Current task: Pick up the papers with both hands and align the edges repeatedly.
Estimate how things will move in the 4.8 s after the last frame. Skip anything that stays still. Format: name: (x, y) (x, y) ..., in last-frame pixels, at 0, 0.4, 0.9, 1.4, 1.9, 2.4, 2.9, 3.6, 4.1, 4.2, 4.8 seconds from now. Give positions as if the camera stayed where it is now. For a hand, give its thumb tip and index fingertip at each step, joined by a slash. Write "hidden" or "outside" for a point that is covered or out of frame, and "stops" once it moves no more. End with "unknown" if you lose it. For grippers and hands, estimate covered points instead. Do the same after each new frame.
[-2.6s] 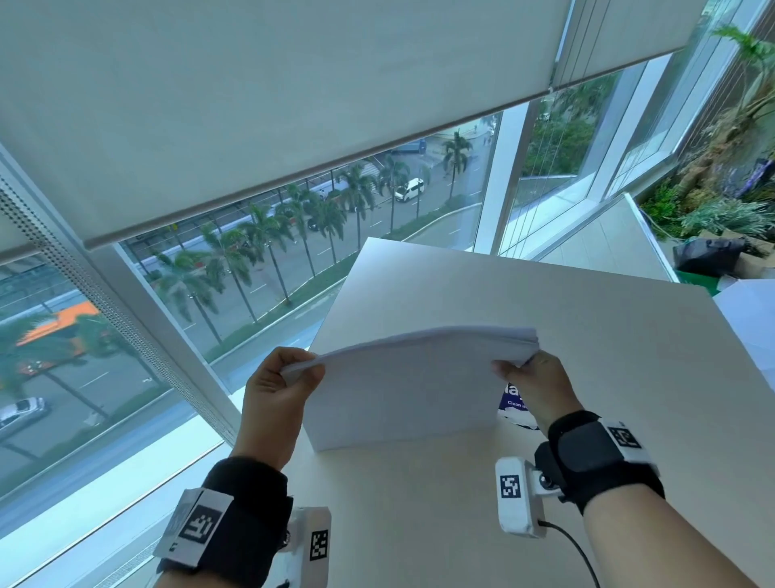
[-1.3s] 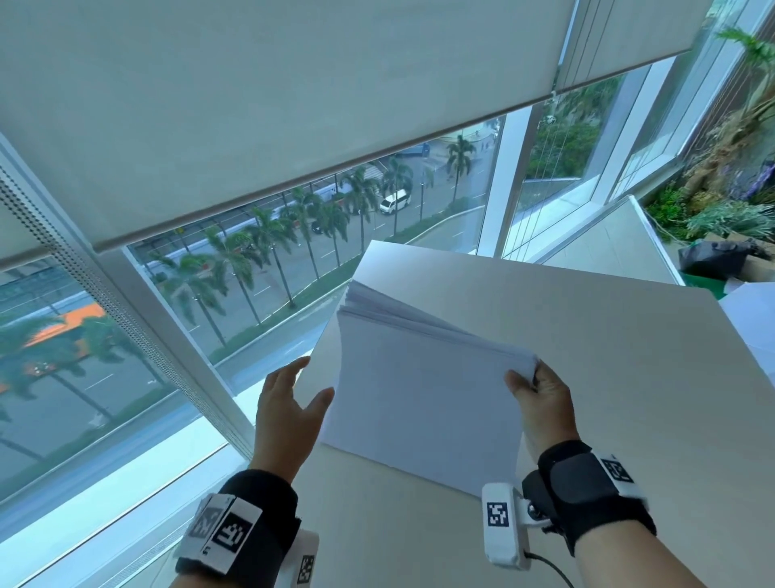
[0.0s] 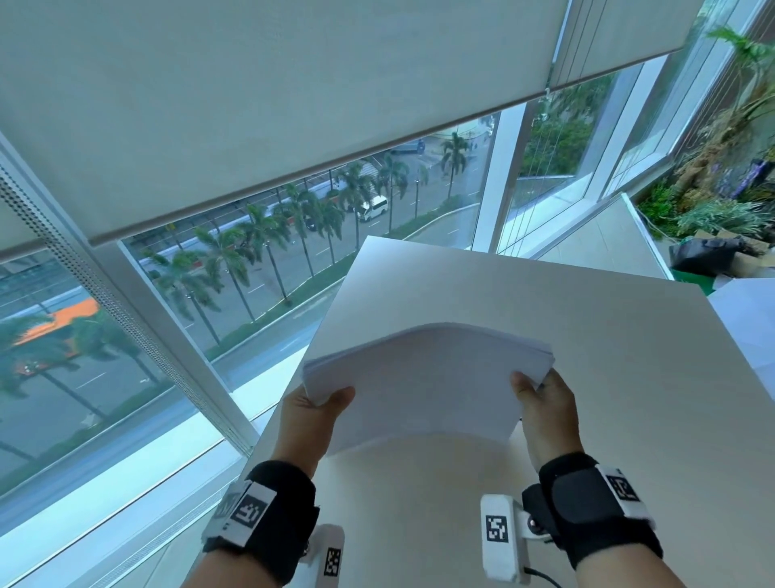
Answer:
stack of white paper: (429, 383) (430, 392) (416, 397) (417, 396) (414, 399) (413, 396) (425, 386) (419, 395) (421, 397) (423, 397) (417, 391)
left hand: (349, 389)/(348, 379) (352, 400)/(348, 384) (354, 406)/(355, 380) (353, 407)/(353, 386) (355, 404)/(356, 380) (357, 409)/(356, 383) (352, 398)/(347, 375) (306, 360)/(309, 364) (312, 359)/(315, 369) (314, 358)/(316, 368) (348, 388)/(337, 376)
right hand: (510, 373)/(511, 360) (502, 374)/(515, 359) (507, 389)/(509, 320) (513, 376)/(519, 311) (496, 383)/(504, 311) (500, 384)/(495, 322) (507, 357)/(510, 350) (524, 354)/(509, 353) (524, 358)/(509, 356) (527, 356)/(511, 352) (492, 383)/(495, 370)

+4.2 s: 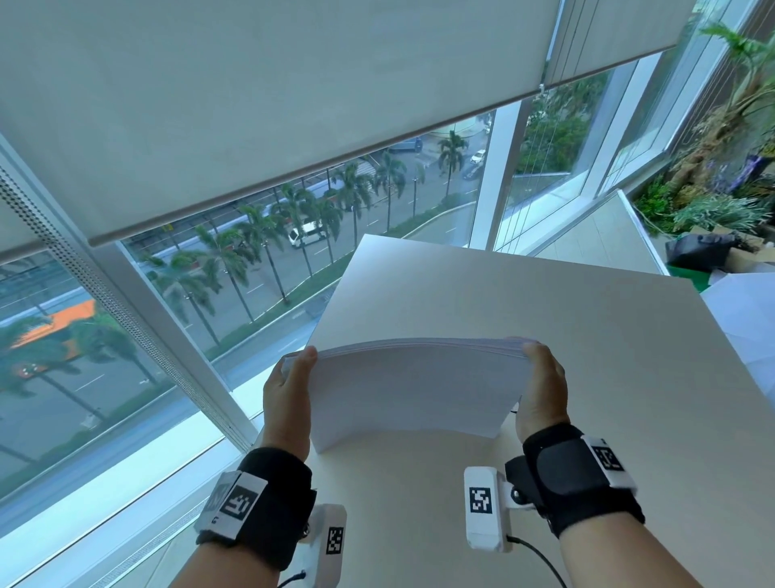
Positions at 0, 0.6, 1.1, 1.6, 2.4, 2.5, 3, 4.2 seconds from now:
stack of white paper: (418, 388) (413, 383) (419, 375) (419, 379) (418, 367) (418, 377) (405, 380) (395, 373)
left hand: (312, 351)/(314, 361) (345, 380)/(334, 369) (329, 350)/(337, 350) (297, 334)/(322, 352) (343, 360)/(334, 346) (341, 359)/(330, 349) (340, 361)/(325, 355) (325, 362)/(327, 340)
right hand: (517, 346)/(503, 343) (485, 374)/(488, 361) (499, 354)/(511, 335) (517, 354)/(533, 354) (496, 360)/(506, 342) (497, 349)/(510, 335) (423, 347)/(412, 336) (446, 367)/(447, 350)

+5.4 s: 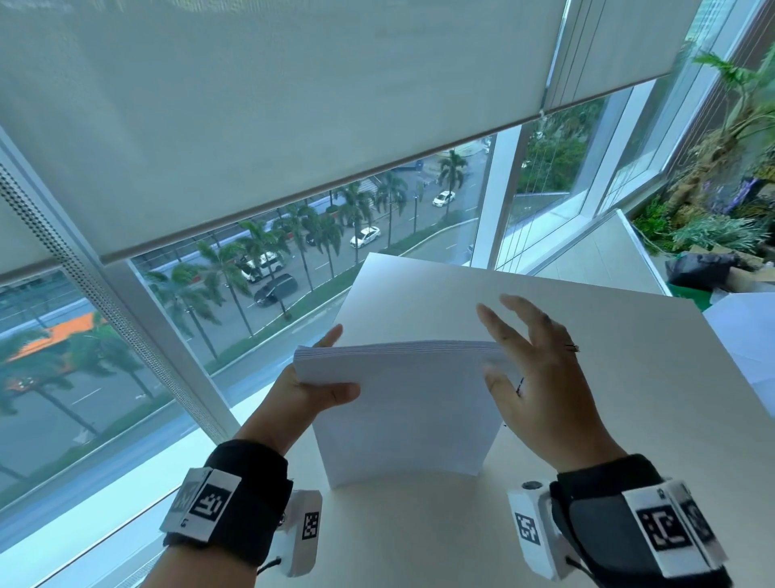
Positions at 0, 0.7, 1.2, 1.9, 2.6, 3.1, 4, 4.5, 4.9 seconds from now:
left hand: (359, 398)/(354, 334) (357, 403)/(364, 372) (357, 405)/(364, 375) (357, 398)/(364, 371) (357, 374)/(357, 356) (343, 354)/(353, 342) (316, 318)/(326, 285) (398, 367)/(380, 280) (436, 363)/(417, 295)
right hand: (489, 365)/(481, 308) (422, 406)/(425, 333) (386, 396)/(385, 304) (463, 381)/(473, 309) (454, 392)/(458, 369) (461, 371)/(463, 365) (453, 375)/(464, 359) (456, 375)/(462, 361) (457, 376)/(457, 358)

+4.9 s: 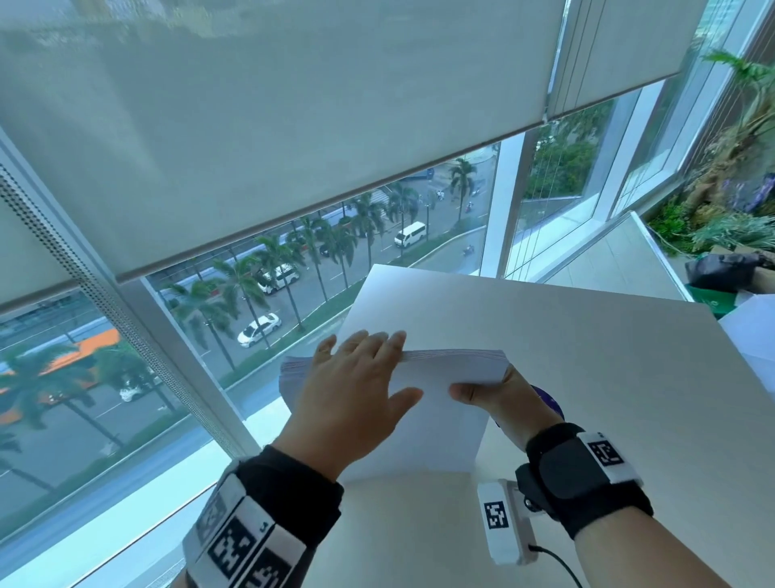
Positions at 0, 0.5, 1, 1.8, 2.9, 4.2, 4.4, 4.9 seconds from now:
left hand: (423, 377)/(405, 311) (407, 362)/(387, 300) (358, 366)/(323, 309) (333, 397)/(285, 328) (314, 361)/(338, 352) (355, 431)/(356, 418) (354, 421)/(355, 406) (364, 418)/(361, 391)
right hand: (448, 389)/(446, 371) (446, 392)/(442, 372) (451, 391)/(443, 368) (449, 393)/(442, 370) (453, 349)/(446, 344) (440, 419)/(446, 402) (448, 404)/(450, 396) (462, 413)/(458, 381)

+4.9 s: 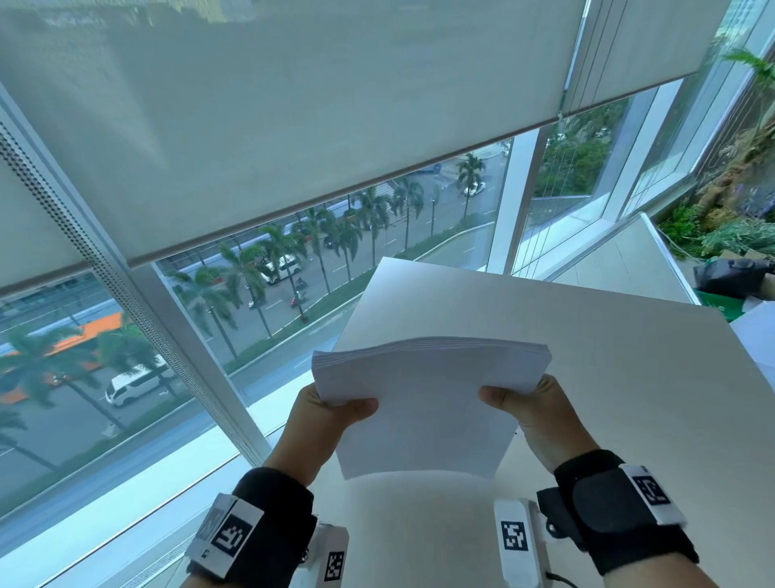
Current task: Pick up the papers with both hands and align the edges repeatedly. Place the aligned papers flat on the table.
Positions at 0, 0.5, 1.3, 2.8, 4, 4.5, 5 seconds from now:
stack of white paper: (426, 405) (427, 415) (425, 416) (463, 394) (529, 417) stops
left hand: (378, 411)/(375, 384) (375, 404)/(369, 387) (377, 404)/(379, 377) (403, 421)/(404, 415) (465, 420)/(459, 420) (485, 465)/(469, 403) (471, 473)/(482, 432)
right hand: (480, 410)/(474, 377) (488, 367)/(488, 328) (469, 369)/(499, 371) (528, 439)/(516, 428) (602, 457)/(602, 457) (581, 457)/(605, 442) (574, 500)/(572, 450)

